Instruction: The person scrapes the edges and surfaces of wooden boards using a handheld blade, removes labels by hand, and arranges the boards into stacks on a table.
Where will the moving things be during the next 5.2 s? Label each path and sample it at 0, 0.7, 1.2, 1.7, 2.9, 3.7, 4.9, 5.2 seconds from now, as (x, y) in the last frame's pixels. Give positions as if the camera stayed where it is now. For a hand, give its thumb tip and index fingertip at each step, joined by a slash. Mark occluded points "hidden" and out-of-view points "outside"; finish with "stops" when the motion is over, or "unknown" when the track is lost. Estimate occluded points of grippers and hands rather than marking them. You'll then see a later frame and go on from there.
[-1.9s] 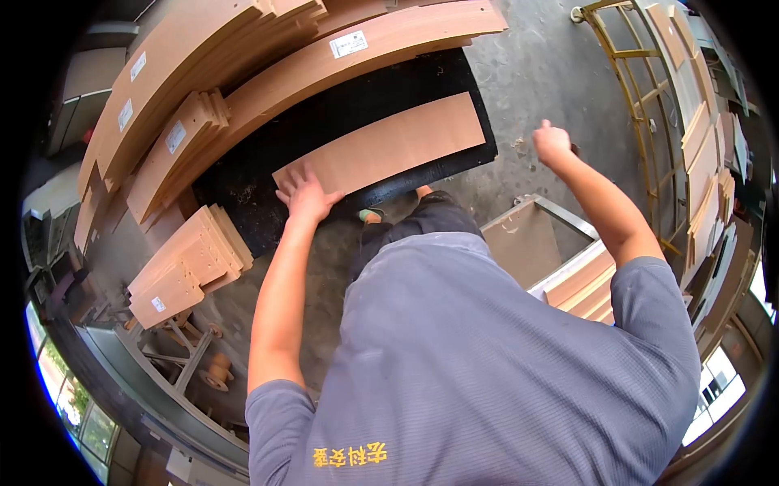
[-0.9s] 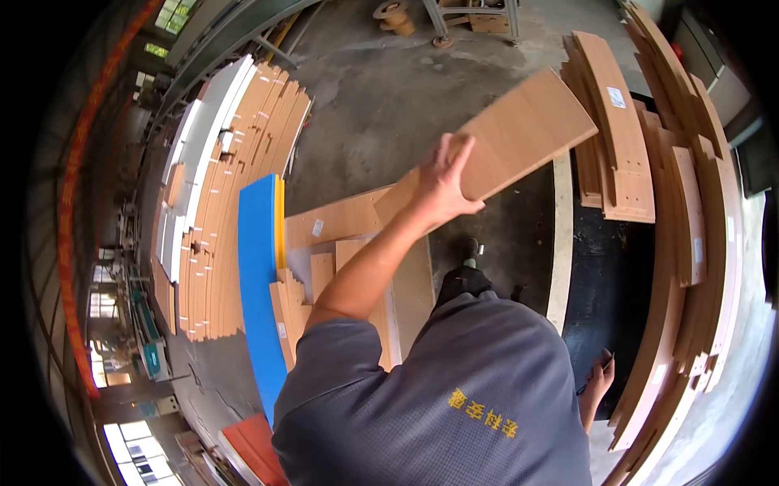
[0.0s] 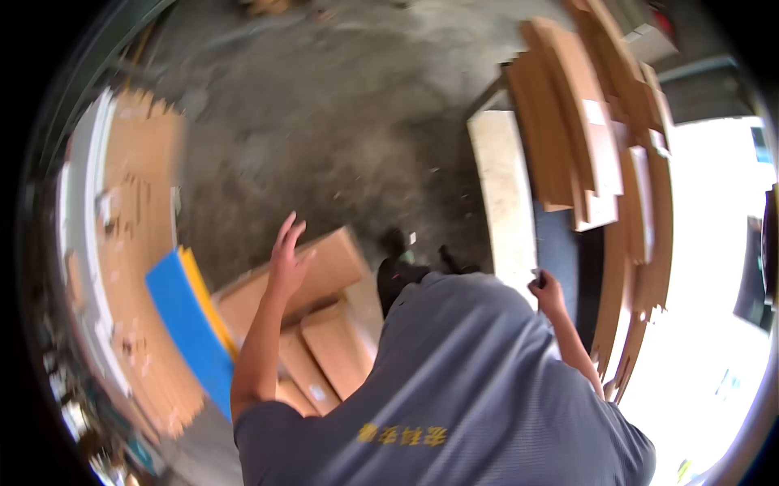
dark metal scraper blade: (539, 279) (552, 329) (580, 307) (621, 206) (559, 31) hidden (621, 211) (617, 177)
long drilled wooden board with white label: (587, 112) (587, 112) (587, 112) (583, 111) (583, 92) (591, 106) (589, 115) (577, 113)
left hand: (312, 247)/(305, 223) (732, 396)/(712, 405) (696, 222)/(701, 199) (555, 38)/(551, 17) (542, 22)/(540, 34) (578, 93)/(612, 99) (564, 48)/(560, 41) (567, 48)/(564, 43)
right hand: (528, 282)/(536, 277) (546, 329)/(550, 326) (577, 305)/(583, 302) (617, 206)/(626, 202) (563, 35)/(564, 34) (601, 263)/(599, 262) (616, 210)/(625, 205) (616, 181)/(622, 174)

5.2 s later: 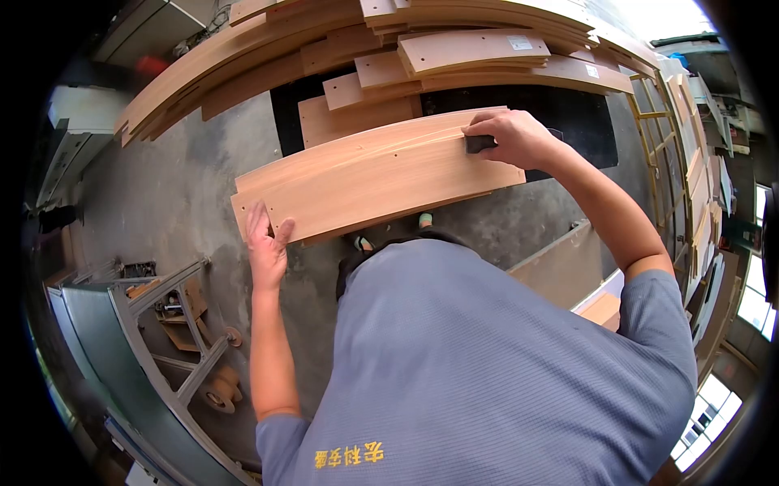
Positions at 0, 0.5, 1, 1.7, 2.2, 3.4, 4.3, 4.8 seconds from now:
dark metal scraper blade: (478, 143) (259, 204) (338, 229) (311, 245) (297, 253) hidden (582, 164) (568, 149)
long drilled wooden board with white label: (383, 185) (338, 212) (322, 213) (339, 220) (341, 219) (396, 187) (563, 145) (557, 147)
left hand: (291, 220)/(267, 200) (290, 222)/(264, 201) (265, 211)/(275, 205) (270, 213)/(277, 217) (270, 215)/(278, 215) (273, 216)/(278, 217) (315, 211)/(267, 188) (512, 162)/(505, 117)
right hand: (487, 151)/(471, 128) (278, 203)/(278, 191) (350, 235)/(332, 220) (316, 254)/(309, 238) (306, 257)/(298, 243) (519, 184)/(515, 184) (581, 174)/(582, 138) (560, 152)/(572, 136)

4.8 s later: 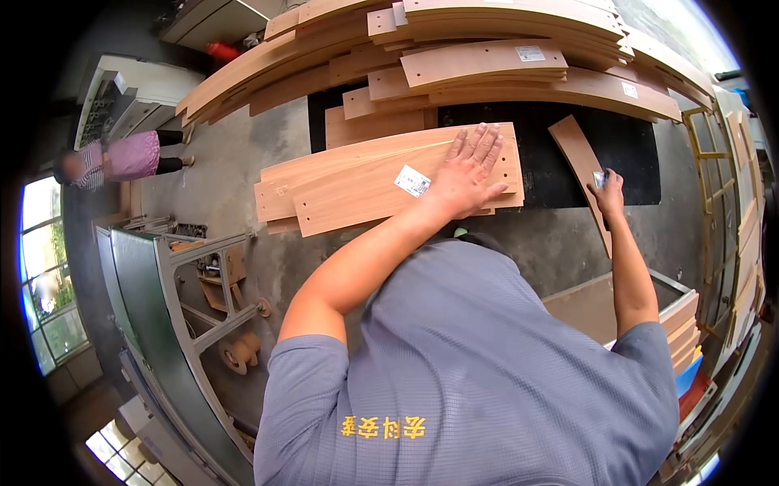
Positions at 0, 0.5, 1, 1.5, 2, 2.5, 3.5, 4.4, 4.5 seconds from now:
dark metal scraper blade: (600, 180) (482, 147) (420, 156) (303, 194) (319, 234) (368, 206) (487, 148) (305, 163) (385, 151)
long drilled wooden board with white label: (587, 176) (565, 167) stops
short drilled wooden board with white label: (383, 188) (385, 188) (378, 194) (347, 202) (368, 197) (387, 199) (389, 173) (350, 185) (355, 180)
left hand: (504, 183)/(500, 134) (311, 217)/(284, 192) (313, 222)/(293, 196) (280, 220)/(275, 203) (302, 193)/(304, 178) (304, 194)/(301, 171) (324, 196)/(297, 161) (306, 200)/(273, 172) (306, 193)/(285, 162)
right hand: (591, 182)/(606, 166) (483, 154)/(479, 127) (424, 162)/(412, 140) (312, 201)/(297, 182) (328, 240)/(324, 230) (548, 224)/(546, 216) (486, 158)/(486, 131) (318, 174)/(308, 153) (390, 163)/(375, 140)

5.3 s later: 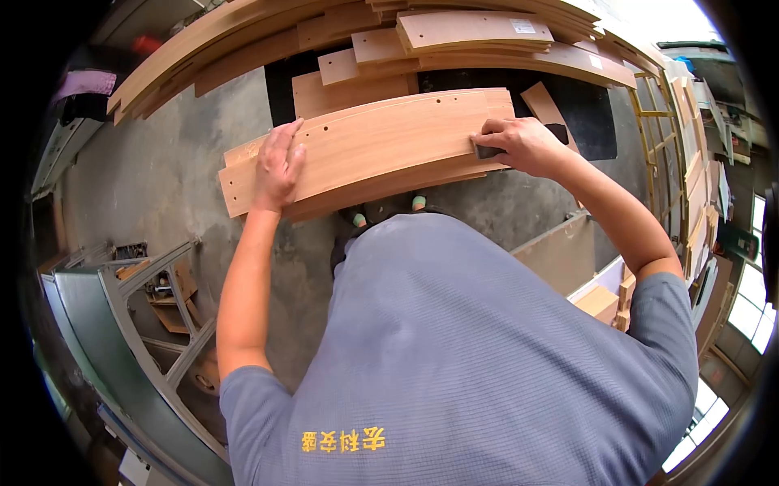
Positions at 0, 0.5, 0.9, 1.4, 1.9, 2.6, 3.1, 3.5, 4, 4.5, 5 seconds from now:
dark metal scraper blade: (488, 149) (432, 164) (335, 196) (328, 201) (300, 204) (285, 142) (384, 152) (588, 141) (571, 118) (468, 112) (454, 126)
short drilled wooden board with white label: (399, 142) (366, 151) (346, 157) (337, 164) (327, 167) (327, 166) (411, 139) (595, 142) (594, 120) (582, 123) (582, 123)
short drilled wooden board with white label: hidden hidden hidden hidden hidden hidden (298, 181) (389, 152) (382, 154) (383, 157) (360, 162)
left hand: (302, 144)/(301, 120) (292, 142)/(297, 120) (286, 145)/(292, 121) (291, 197)/(268, 137) (295, 194)/(262, 133) (298, 202)/(250, 128) (277, 139)/(270, 121) (426, 153)/(395, 104) (402, 178)/(381, 117) (314, 204)/(289, 142) (277, 171)/(275, 168)
right hand: (498, 155)/(478, 136) (442, 169)/(417, 151) (343, 192)/(329, 184) (340, 211)/(322, 182) (307, 213)/(299, 184) (291, 153)/(299, 134) (409, 167)/(371, 127) (582, 154)/(590, 123) (565, 119)/(571, 107) (471, 119)/(459, 97) (458, 134)/(433, 94)

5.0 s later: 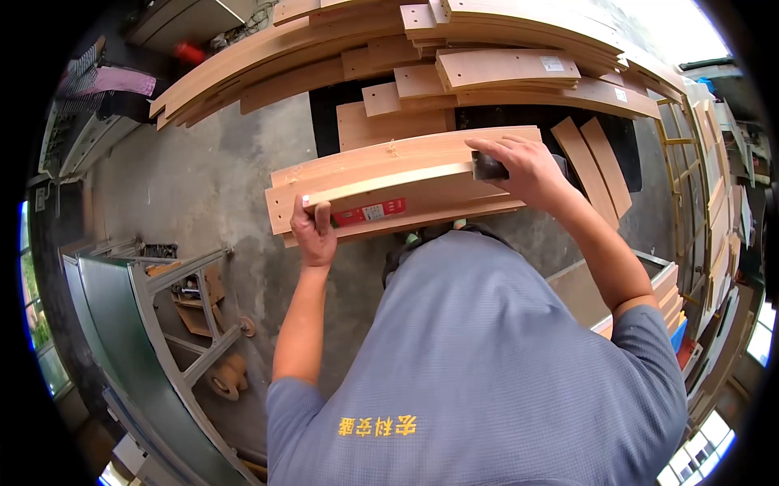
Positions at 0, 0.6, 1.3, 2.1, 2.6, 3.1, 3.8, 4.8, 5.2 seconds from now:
dark metal scraper blade: (488, 166) (508, 154) (387, 170) (407, 178) (443, 174) (443, 175) (443, 174) (471, 189) (482, 191)
short drilled wooden board with white label: (402, 194) (413, 181) (403, 185) (420, 180) (413, 179) (415, 178) (405, 174) stops
red and green sticker label: (366, 213) (365, 199) (365, 199) (365, 199) (376, 197) (367, 202) (321, 209) hidden hidden
left hand: (325, 198)/(322, 194) (347, 211)/(317, 184) (353, 212)/(306, 181) (379, 204)/(351, 162) (394, 171)/(384, 174) (389, 178)/(385, 190) (183, 244)/(188, 230) (251, 213)/(223, 195) (336, 171)/(329, 141)
right hand: (491, 173)/(471, 137) (508, 161)/(504, 138) (398, 173)/(373, 156) (425, 181)/(397, 163) (456, 197)/(436, 150) (458, 199)/(438, 152) (454, 198)/(434, 149) (485, 200)/(466, 178) (501, 202)/(483, 181)

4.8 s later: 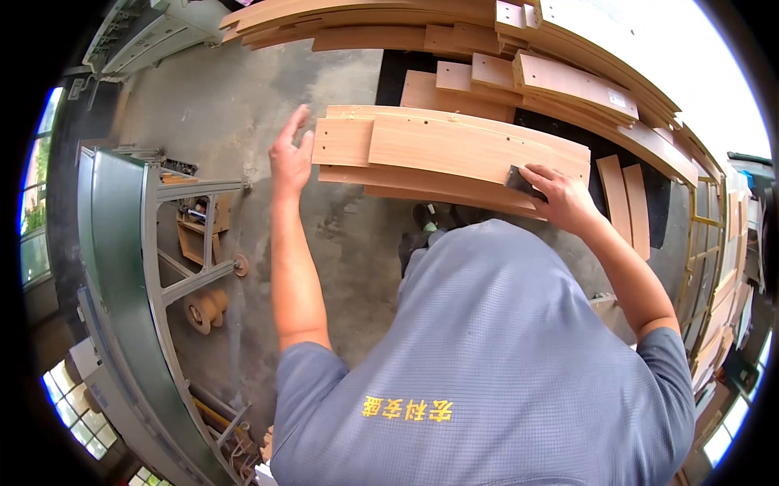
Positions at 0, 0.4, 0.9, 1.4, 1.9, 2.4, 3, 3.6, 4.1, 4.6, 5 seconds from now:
dark metal scraper blade: (522, 181) (531, 187) (428, 170) (390, 167) (384, 165) (377, 163) (369, 146) (400, 115) (401, 119) (369, 163) (490, 140)
short drilled wooden board with white label: (463, 149) (464, 151) (457, 153) (461, 149) (457, 166) (450, 167) (451, 169) (449, 175) (454, 171) (459, 179) (430, 144)
left hand: (305, 133)/(283, 107) (399, 125)/(401, 96) (402, 130)/(394, 82) (401, 131)/(399, 84) (407, 120)/(403, 76) (418, 179)/(428, 189) (427, 174)/(435, 170) (438, 177)/(444, 190) (435, 175)/(442, 190) (435, 173)/(443, 186) (386, 147)/(381, 140)
right hand: (532, 196)/(521, 169) (546, 203)/(534, 178) (443, 180)/(433, 161) (403, 178)/(405, 168) (391, 180)/(398, 165) (382, 173)/(393, 155) (373, 154)/(387, 139) (417, 117)/(395, 105) (412, 121)/(388, 111) (383, 162)/(356, 159) (498, 146)/(478, 123)

